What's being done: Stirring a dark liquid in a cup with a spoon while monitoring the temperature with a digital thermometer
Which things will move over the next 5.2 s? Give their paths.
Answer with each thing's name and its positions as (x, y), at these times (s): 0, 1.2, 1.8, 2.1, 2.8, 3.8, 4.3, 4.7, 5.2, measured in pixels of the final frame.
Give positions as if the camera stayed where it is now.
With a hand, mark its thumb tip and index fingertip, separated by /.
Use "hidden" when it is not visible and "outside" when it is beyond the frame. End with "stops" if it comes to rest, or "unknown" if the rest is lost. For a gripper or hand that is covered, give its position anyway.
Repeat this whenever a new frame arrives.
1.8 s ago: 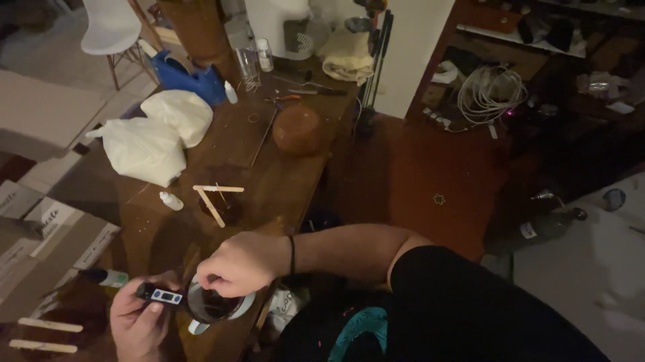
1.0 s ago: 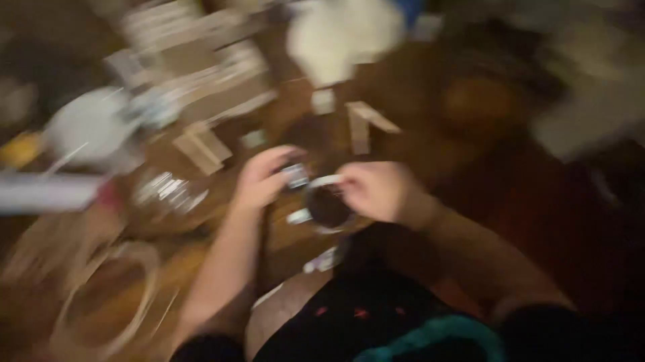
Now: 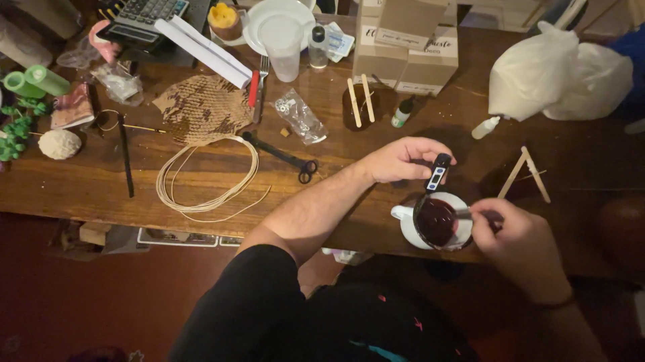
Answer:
metal spoon: (466, 213) (455, 222) (452, 230) (465, 216) (465, 223) (466, 217) (463, 224) (464, 225) (469, 214)
right hand: (477, 219)/(474, 212) (466, 231)/(460, 224) (460, 234)/(453, 225) (480, 221)/(474, 215) (477, 229)/(474, 224) (479, 223)/(477, 216) (471, 230)/(466, 221) (474, 232)/(469, 222) (483, 221)/(479, 214)

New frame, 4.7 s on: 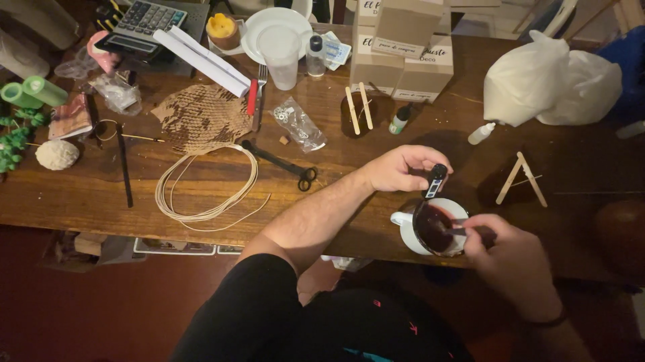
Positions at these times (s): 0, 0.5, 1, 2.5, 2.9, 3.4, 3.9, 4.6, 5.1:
metal spoon: (462, 230) (466, 219) (451, 234) (449, 237) (464, 223) (460, 228) (453, 236) stops
right hand: (471, 236)/(466, 227) (480, 225)/(476, 219) (459, 241)/(454, 230) (457, 244)/(450, 233) (476, 229)/(472, 222) (469, 236)/(467, 229) (465, 246)/(457, 234) (470, 237)/(462, 231) (465, 234)/(457, 232)

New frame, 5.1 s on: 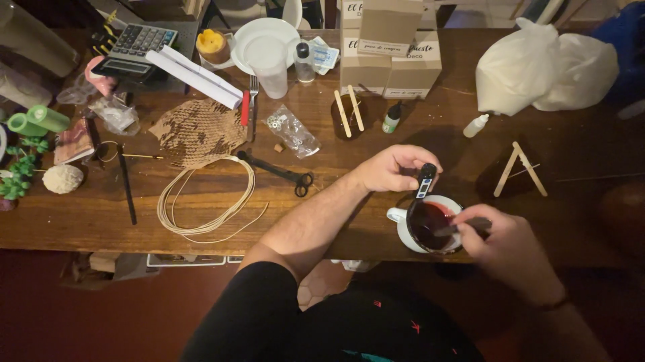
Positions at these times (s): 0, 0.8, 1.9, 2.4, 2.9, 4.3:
metal spoon: (453, 228) (460, 213) (457, 224) (458, 226) (461, 230) (493, 219)
left hand: (419, 187)/(438, 171) (420, 186)/(438, 169) (422, 184)/(440, 169) (423, 185)/(440, 164) (424, 187)/(439, 164) (419, 172)/(431, 154)
right hand: (464, 229)/(456, 227) (473, 221)/(465, 211) (464, 226)/(458, 222) (462, 226)/(462, 221) (466, 230)/(466, 225) (508, 218)/(502, 216)

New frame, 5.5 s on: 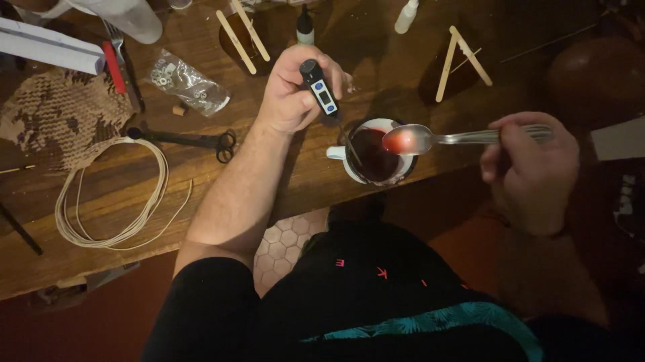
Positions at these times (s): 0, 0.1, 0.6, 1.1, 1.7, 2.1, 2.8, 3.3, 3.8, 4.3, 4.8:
black digital probe thermometer: (324, 98) (325, 98) (325, 98) (328, 101) (330, 101) (341, 100) (350, 109) (347, 115) (344, 135) stops
metal spoon: (467, 137) (471, 138) (477, 144) (455, 144) (408, 164) (412, 146) (404, 144) (372, 130) (355, 138) (380, 146) (380, 142)
left hand: (313, 100)/(324, 67) (314, 99)/(325, 68) (312, 101)/(325, 68) (317, 102)/(327, 71) (321, 102)/(332, 72) (332, 104)/(341, 69) (343, 111)/(351, 79) (345, 119)/(347, 82) (347, 141)/(332, 103) (354, 154)/(327, 110) (316, 182)/(298, 155)
right hand: (503, 126)/(494, 132) (509, 127)/(498, 133) (514, 134)/(504, 137) (479, 134)/(472, 140) (415, 163)/(406, 160) (427, 145)/(418, 142) (411, 139)/(408, 135) (374, 125)/(360, 103) (354, 121)/(342, 104) (410, 142)/(383, 111) (528, 165)/(517, 149)

